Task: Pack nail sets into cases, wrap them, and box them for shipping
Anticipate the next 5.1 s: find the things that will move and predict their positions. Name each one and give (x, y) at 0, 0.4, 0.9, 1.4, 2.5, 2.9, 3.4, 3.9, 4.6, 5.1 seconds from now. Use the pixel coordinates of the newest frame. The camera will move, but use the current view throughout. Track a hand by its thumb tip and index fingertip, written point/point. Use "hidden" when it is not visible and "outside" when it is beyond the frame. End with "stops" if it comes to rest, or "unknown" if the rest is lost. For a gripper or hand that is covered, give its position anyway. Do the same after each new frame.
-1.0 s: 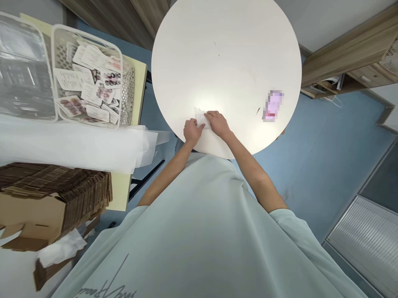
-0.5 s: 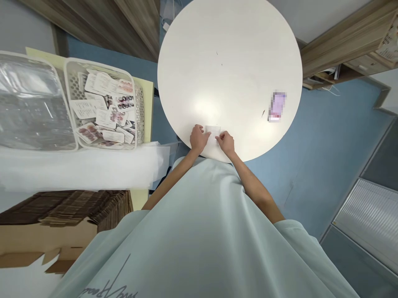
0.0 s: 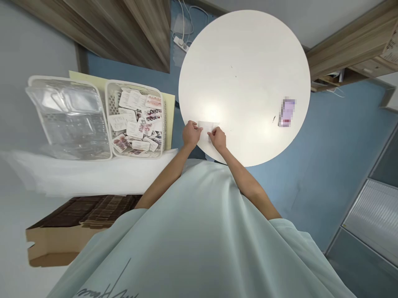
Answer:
small brown cardboard mailer box: (59, 246) (59, 246) (59, 246) (59, 246) (81, 237) (83, 234) (53, 269) (83, 231) (246, 128) (241, 125)
left hand: (202, 129)/(198, 126) (194, 136)/(191, 133) (200, 164)/(197, 161) (190, 181)/(190, 172) (122, 237)/(127, 226) (125, 233)/(129, 223) outside/(60, 291) (124, 281)/(128, 273) (242, 150)/(248, 146) (225, 148)/(230, 141)
right hand: (209, 133)/(214, 134) (211, 136)/(214, 137) (225, 151)/(225, 151) (217, 171)/(219, 171) (141, 236)/(138, 234) (149, 220)/(136, 215) (146, 227)/(132, 219) (168, 269)/(161, 218) (265, 137)/(261, 134) (258, 137)/(260, 131)

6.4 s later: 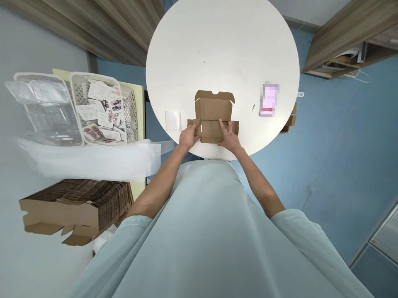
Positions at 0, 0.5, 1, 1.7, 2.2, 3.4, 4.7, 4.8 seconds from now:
white foam-wrapped nail case: (173, 121) (173, 121) (173, 121) (173, 121) (173, 121) (173, 121) (183, 127) (184, 130)
left hand: (198, 136)/(199, 126) (198, 134)/(200, 123) (192, 131)/(192, 128) (200, 133)/(201, 132) (201, 133)/(201, 132) (202, 136)/(202, 135) (184, 131)/(181, 131) (186, 133)/(183, 133)
right hand: (215, 145)/(220, 120) (219, 139)/(222, 115) (218, 138)/(222, 116) (218, 141)/(221, 117) (236, 133)/(239, 128) (229, 132)/(229, 133) (231, 138)/(233, 137) (230, 137)/(231, 136)

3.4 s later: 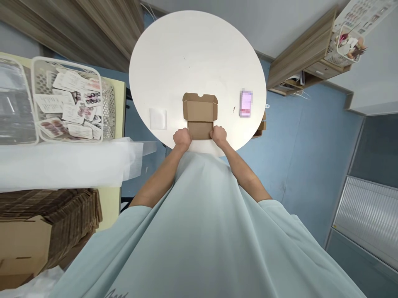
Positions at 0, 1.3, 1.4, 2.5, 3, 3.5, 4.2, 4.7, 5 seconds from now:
white foam-wrapped nail case: (158, 118) (171, 122) (173, 124) (203, 132) (205, 131) (209, 124) (209, 124) hidden hidden
left hand: (188, 135)/(187, 135) (170, 130)/(166, 130) (172, 132)/(169, 132) (196, 133)/(191, 127) (196, 132)/(192, 125) (184, 114)/(176, 106) (193, 113)/(185, 98) (193, 131)/(188, 115) (191, 134)/(190, 122)
right hand: (214, 131)/(213, 133) (217, 134)/(218, 135) (216, 133)/(216, 133) (206, 133)/(208, 136) (206, 133)/(206, 134) (216, 114)/(218, 114) (211, 107)/(215, 98) (215, 129)/(217, 117) (216, 132)/(217, 121)

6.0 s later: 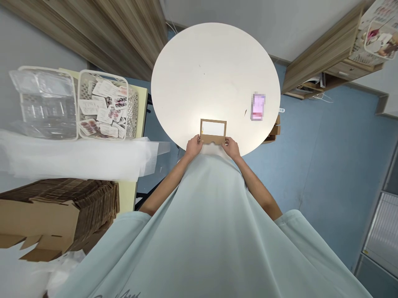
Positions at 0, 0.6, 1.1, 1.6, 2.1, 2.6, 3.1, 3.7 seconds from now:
small brown cardboard mailer box: (213, 132) (212, 132) (212, 135) (212, 136) (212, 137) (213, 137) (215, 151) (242, 170)
left hand: (202, 142)/(204, 137) (199, 141)/(202, 136) (200, 137)/(201, 137) (201, 137)/(199, 131) (200, 138)/(200, 133) (201, 139)/(199, 134) (206, 159)/(205, 153) (232, 176)/(229, 170)
right hand: (223, 144)/(222, 139) (225, 142)/(222, 137) (226, 137)/(222, 139) (224, 135)/(224, 132) (224, 135)/(223, 132) (225, 134)/(224, 131) (226, 156)/(225, 155) (252, 181)/(252, 175)

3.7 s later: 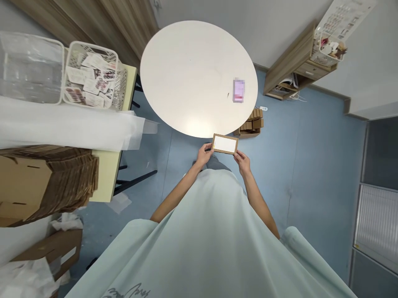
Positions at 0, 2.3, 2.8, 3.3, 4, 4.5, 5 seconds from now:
small brown cardboard mailer box: (225, 144) (265, 118) (256, 120) (255, 121) (255, 121) (255, 121) hidden
left hand: (215, 149)/(213, 144) (266, 124)/(263, 122) (257, 124)/(255, 123) (259, 126)/(257, 125) (283, 122)/(281, 117) (277, 123)/(271, 116) (236, 140)/(228, 131)
right hand: (234, 153)/(235, 151) (266, 124)/(267, 123) (256, 126)/(257, 125) (258, 127)/(257, 127) (283, 118)/(279, 118) (288, 115)/(283, 116) (254, 123)/(249, 124)

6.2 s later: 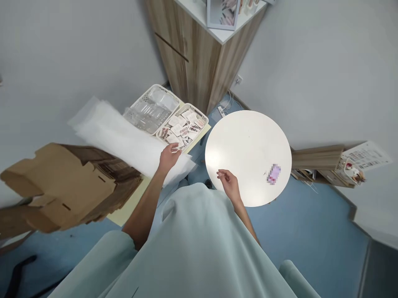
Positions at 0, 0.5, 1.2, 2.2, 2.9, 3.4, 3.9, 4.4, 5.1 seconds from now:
card of dark press-on nails: hidden hidden (213, 155) (240, 167) (233, 169) (230, 168) (230, 166) stops
left hand: (181, 150)/(180, 144) (173, 138)/(177, 136) (210, 150)/(207, 146) (245, 163)/(239, 156) (236, 161)/(239, 158) (236, 162)/(232, 156) (228, 161)/(225, 156) (233, 163)/(231, 155) (229, 158)/(225, 153)
right hand: (219, 173)/(217, 171) (212, 174)/(212, 174) (218, 157)/(217, 161) (243, 173)/(238, 177) (236, 174)/(232, 180) (229, 174)/(227, 180) (235, 174)/(233, 178) (231, 173)/(229, 176) (235, 170)/(232, 174)

